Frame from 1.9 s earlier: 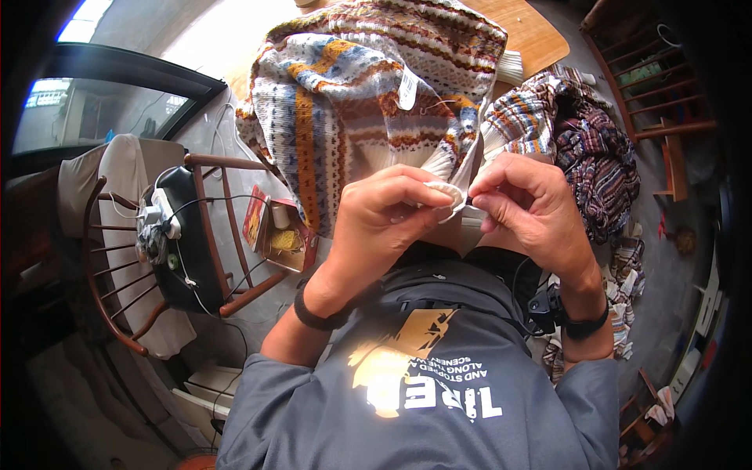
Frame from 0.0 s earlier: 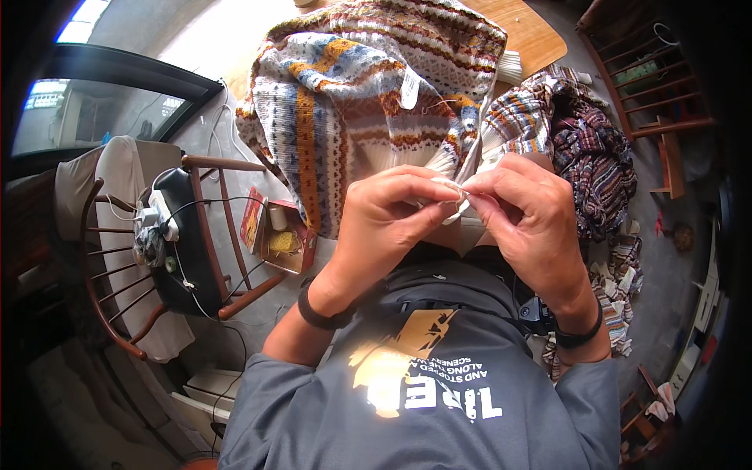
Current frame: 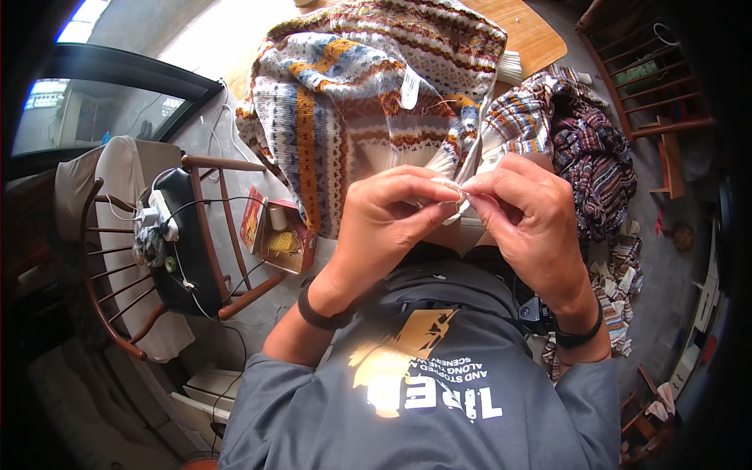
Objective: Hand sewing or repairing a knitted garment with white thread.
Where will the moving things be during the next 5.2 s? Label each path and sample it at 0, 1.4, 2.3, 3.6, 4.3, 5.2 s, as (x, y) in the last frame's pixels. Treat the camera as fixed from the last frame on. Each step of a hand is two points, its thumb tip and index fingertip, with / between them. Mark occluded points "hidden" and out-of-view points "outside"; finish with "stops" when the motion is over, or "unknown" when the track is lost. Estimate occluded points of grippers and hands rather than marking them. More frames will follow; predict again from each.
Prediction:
sewing needle with white thread: (463, 192) (458, 192) (460, 194) (634, 9) (452, 205) (453, 208)
right hand: (477, 194)/(474, 188) (477, 197)/(472, 191) (481, 199)/(478, 196) (644, 24)/(630, 26) (471, 211)/(464, 203) (470, 214)/(466, 206)

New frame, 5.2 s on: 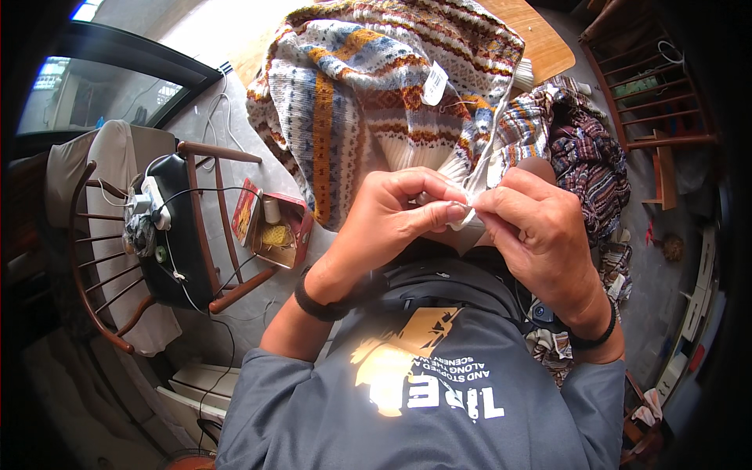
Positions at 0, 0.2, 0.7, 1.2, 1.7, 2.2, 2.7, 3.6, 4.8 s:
sewing needle with white thread: (470, 206) (470, 206) (471, 207) (472, 207) (472, 208) (471, 209) (470, 209) (474, 209) (667, 397)

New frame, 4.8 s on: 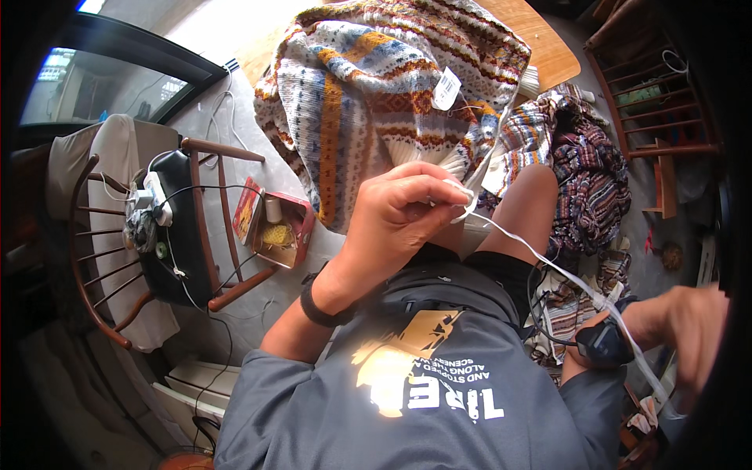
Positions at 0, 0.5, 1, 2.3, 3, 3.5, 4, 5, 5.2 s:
sewing needle with white thread: (665, 399) (476, 199) (474, 199) (477, 203) stops

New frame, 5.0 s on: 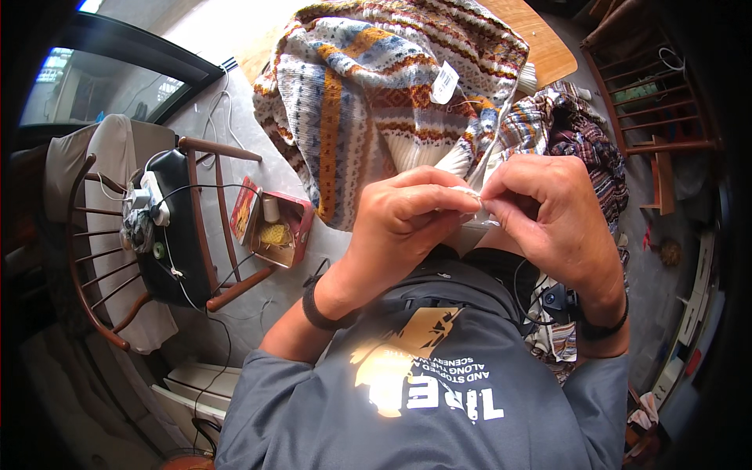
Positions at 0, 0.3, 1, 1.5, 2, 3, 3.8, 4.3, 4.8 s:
sewing needle with white thread: (481, 199) (481, 198) (475, 194) (491, 134) (620, 39) (469, 201) (470, 203) (474, 197) (662, 372)
right hand: (494, 200)/(492, 197) (495, 200)/(495, 197) (494, 195)/(488, 194) (508, 106)/(497, 138) unknown

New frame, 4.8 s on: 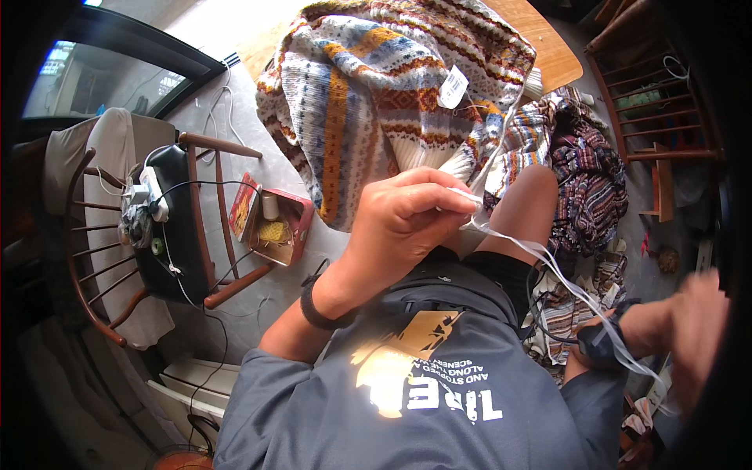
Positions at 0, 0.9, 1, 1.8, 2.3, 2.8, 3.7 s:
sewing needle with white thread: (658, 383) (476, 197) (476, 197) (473, 196) (500, 134) (642, 60) (472, 209)
left hand: (459, 214)/(471, 203) (461, 216)/(469, 204) (462, 217)/(469, 205) (460, 219)/(471, 208) (465, 227)/(474, 220) (462, 222)/(463, 213) (462, 209)/(468, 202)

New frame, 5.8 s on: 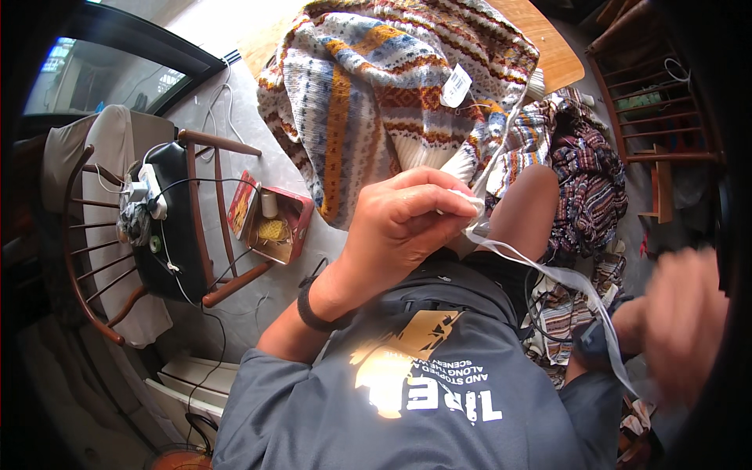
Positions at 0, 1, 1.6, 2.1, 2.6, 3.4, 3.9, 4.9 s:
patterned knitted sweater with white ribbed hem: (397, 102) (397, 102) (395, 103) (395, 103) (395, 104) (398, 104) (405, 101) (426, 95)
sewing needle with white thread: hidden (473, 201) (471, 200) (470, 198) (453, 205) (624, 79) (496, 196) (494, 31)
left hand: (460, 217)/(472, 208) (457, 221)/(468, 212) (460, 221)/(469, 212) (459, 221)/(469, 209) (455, 221)/(460, 210) (451, 219)/(448, 205) (469, 227)/(475, 202) (516, 254)/(524, 163)

